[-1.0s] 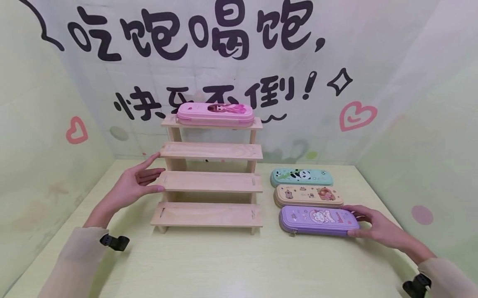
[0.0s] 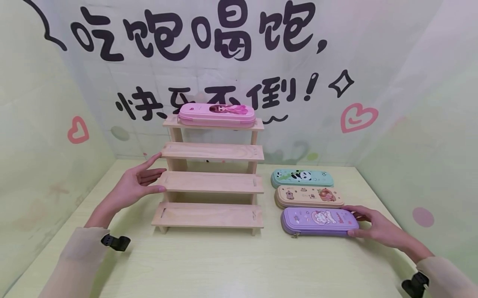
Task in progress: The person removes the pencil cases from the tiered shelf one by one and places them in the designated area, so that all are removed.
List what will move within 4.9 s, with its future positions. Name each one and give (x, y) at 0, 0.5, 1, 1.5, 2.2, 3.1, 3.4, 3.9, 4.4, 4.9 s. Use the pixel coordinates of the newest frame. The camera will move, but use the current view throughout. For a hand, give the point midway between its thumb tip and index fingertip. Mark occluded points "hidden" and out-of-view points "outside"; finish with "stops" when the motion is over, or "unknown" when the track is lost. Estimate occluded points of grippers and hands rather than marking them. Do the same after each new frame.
right hand: (348, 221) (349, 222) (352, 213) (331, 191) (289, 158) (257, 119) (251, 116) (244, 112) (250, 114) (251, 117)

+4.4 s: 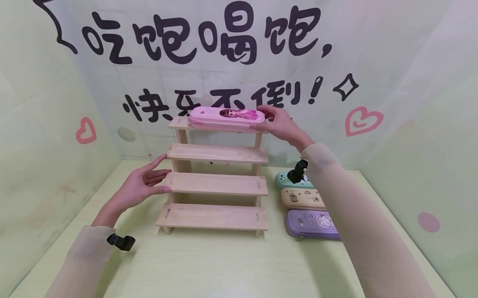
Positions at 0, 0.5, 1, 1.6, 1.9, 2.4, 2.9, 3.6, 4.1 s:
pink pencil case with doll picture: (227, 118) (229, 119) (239, 123) (252, 136) (263, 148) (282, 170) (294, 189) (321, 221) (338, 249)
right hand: (254, 116) (256, 119) (266, 125) (281, 137) (293, 149) (312, 172) (325, 192) (357, 225) (374, 251)

